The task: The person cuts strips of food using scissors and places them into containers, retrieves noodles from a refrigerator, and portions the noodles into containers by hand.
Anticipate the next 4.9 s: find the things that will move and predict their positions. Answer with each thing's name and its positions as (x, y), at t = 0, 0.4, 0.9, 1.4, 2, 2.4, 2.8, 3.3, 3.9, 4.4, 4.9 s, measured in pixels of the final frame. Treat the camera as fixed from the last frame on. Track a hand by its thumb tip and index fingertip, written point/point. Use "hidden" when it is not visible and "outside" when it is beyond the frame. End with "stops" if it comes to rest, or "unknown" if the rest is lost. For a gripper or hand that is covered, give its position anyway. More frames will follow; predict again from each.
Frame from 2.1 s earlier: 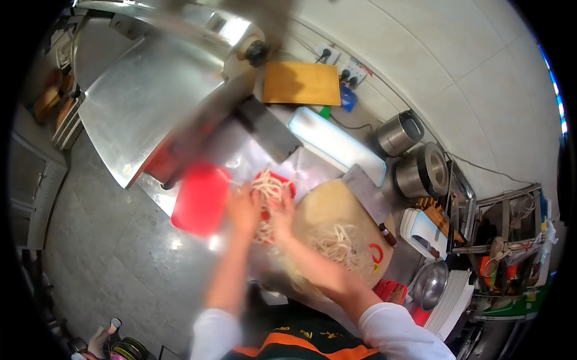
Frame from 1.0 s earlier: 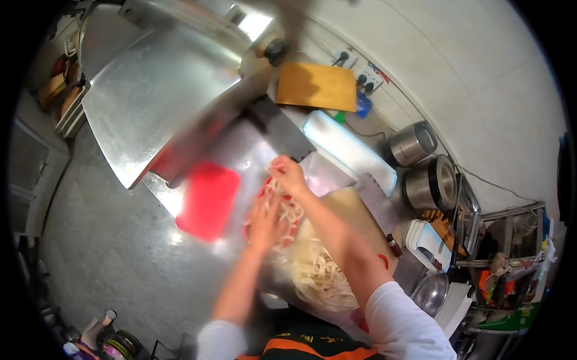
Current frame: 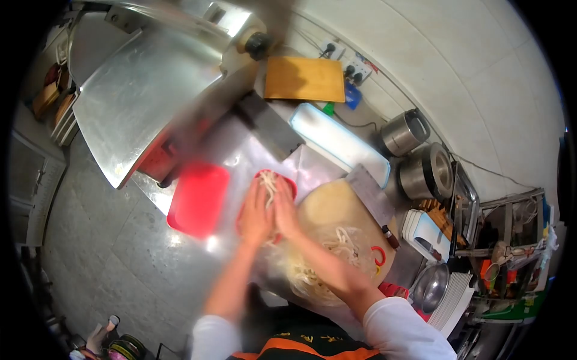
portion of thick white noodles: (269, 198) (273, 206) (269, 206) (258, 206) (272, 191) (268, 193) (268, 194) (278, 193) (279, 192) (279, 193) (277, 196)
left hand: (272, 206)/(263, 184) (263, 205)/(261, 187) (257, 196)/(258, 181) (240, 219)/(238, 200) (276, 213)/(257, 186) (276, 211)/(246, 184) (279, 213)/(258, 190) (267, 204)/(265, 181) (268, 209)/(272, 193) (271, 203)/(266, 194) (261, 191)/(262, 179)
right hand: (277, 195)/(279, 179) (294, 194)/(291, 188) (282, 241)/(281, 228) (266, 195)/(265, 191) (301, 174)/(304, 165) (282, 188)/(276, 185) (276, 192)/(272, 190) (290, 208)/(290, 201) (287, 207)/(282, 204) (297, 202)/(299, 197) (294, 202)/(294, 201)

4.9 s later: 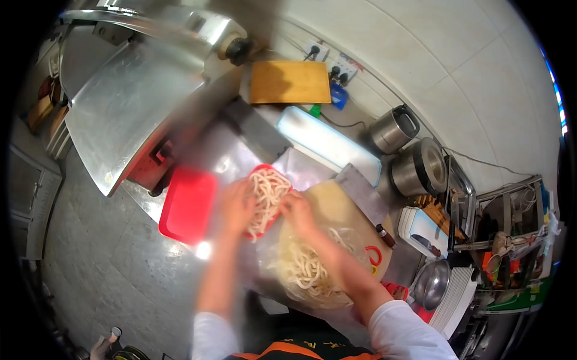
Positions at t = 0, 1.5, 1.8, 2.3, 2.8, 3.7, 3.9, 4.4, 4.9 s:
bunch of thick white noodles: hidden (361, 261) (407, 271) (440, 273) (518, 262) (366, 241) (410, 248) (489, 249) (492, 224)
clear plastic bag of noodles: (316, 267) (331, 276) (353, 287) (367, 301) (367, 287) (370, 299) (370, 299) (343, 273) (324, 249)
left hand: (249, 196)/(249, 184) (312, 314)/(315, 305) (341, 297)/(334, 279) (377, 292)/(376, 251) (390, 258)/(392, 240) (362, 258)/(364, 235) (384, 281)/(388, 234) (365, 261)/(365, 252) (312, 262)/(315, 252)
right hand: (283, 205)/(283, 204) (373, 275)/(373, 263) (413, 274)/(419, 259) (449, 257)/(455, 251) (556, 213)/(547, 219) (341, 258)/(350, 235) (404, 259)/(411, 229) (486, 249)/(498, 224) (497, 217)/(500, 201)

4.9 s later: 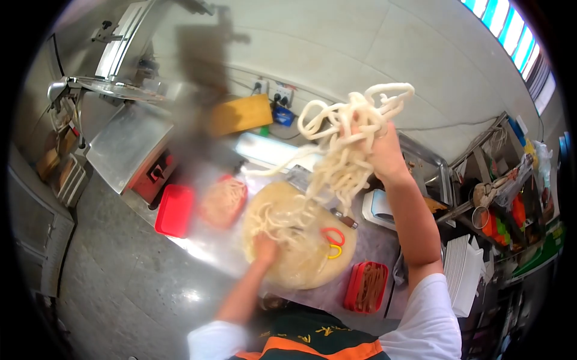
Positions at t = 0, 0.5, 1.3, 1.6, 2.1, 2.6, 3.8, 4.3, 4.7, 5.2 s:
bunch of thick white noodles: (347, 139) (355, 88) (180, 186) (179, 206) (176, 214) (181, 204) (174, 203) stops
clear plastic bag of noodles: (288, 238) (287, 244) (282, 250) stops
left hand: (274, 246)/(275, 238) (280, 239)/(260, 205) (190, 209)/(184, 201) (174, 224)/(165, 216) (158, 214)/(150, 207) (176, 217)/(167, 202) (178, 216)/(164, 200) (200, 193)/(212, 185) (192, 213)/(196, 205) (192, 251)/(189, 246)
right hand: (344, 130)/(344, 119) (365, 50)/(356, 33) (158, 178)/(159, 173) (170, 198)/(173, 191) (172, 213)/(167, 207) (175, 183)/(179, 177) (177, 140)/(178, 138) (210, 170)/(210, 168) (221, 205)/(218, 201) (198, 247)/(196, 231)

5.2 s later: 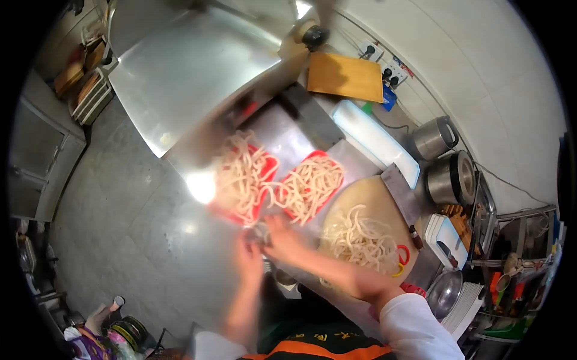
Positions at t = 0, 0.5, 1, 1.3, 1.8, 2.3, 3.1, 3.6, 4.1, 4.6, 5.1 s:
bunch of thick white noodles: (242, 178) (242, 178) (242, 178) (242, 178) (241, 172) (241, 179) (248, 191) (257, 193) (259, 194) (260, 194) (248, 192)
long white noodle strand: (259, 234) (288, 228) (305, 240) (318, 249) hidden hidden hidden hidden hidden hidden hidden
left hand: (253, 242)/(249, 233) (244, 241)/(238, 230) (277, 227)/(276, 214) (258, 216)/(259, 211) (241, 192)/(236, 171) (211, 196)/(211, 192) (234, 152)/(238, 148) (248, 164)/(254, 155) (254, 160)/(260, 156) (252, 157)/(256, 155) (197, 155)/(230, 149)
right hand: (265, 242)/(267, 219) (307, 243)/(303, 235) (324, 252)/(320, 239) (342, 257)/(336, 245) (398, 263)/(400, 260) (275, 153)/(273, 144) (253, 175)/(248, 168) (279, 149)/(277, 142) (275, 163)/(275, 160) (283, 154)/(282, 148) (270, 170)/(267, 162)

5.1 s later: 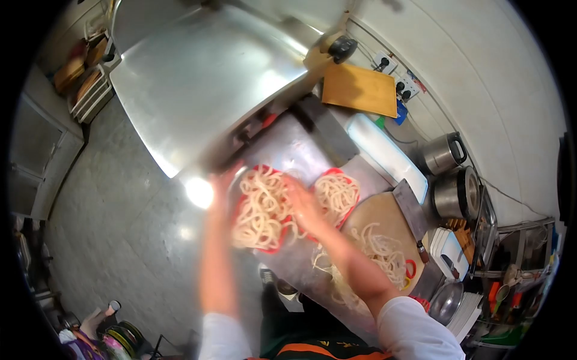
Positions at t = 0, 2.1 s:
left hand: (210, 171)/(245, 164) (207, 327)/(201, 327)
right hand: (290, 189)/(284, 179) (199, 234)/(203, 234)

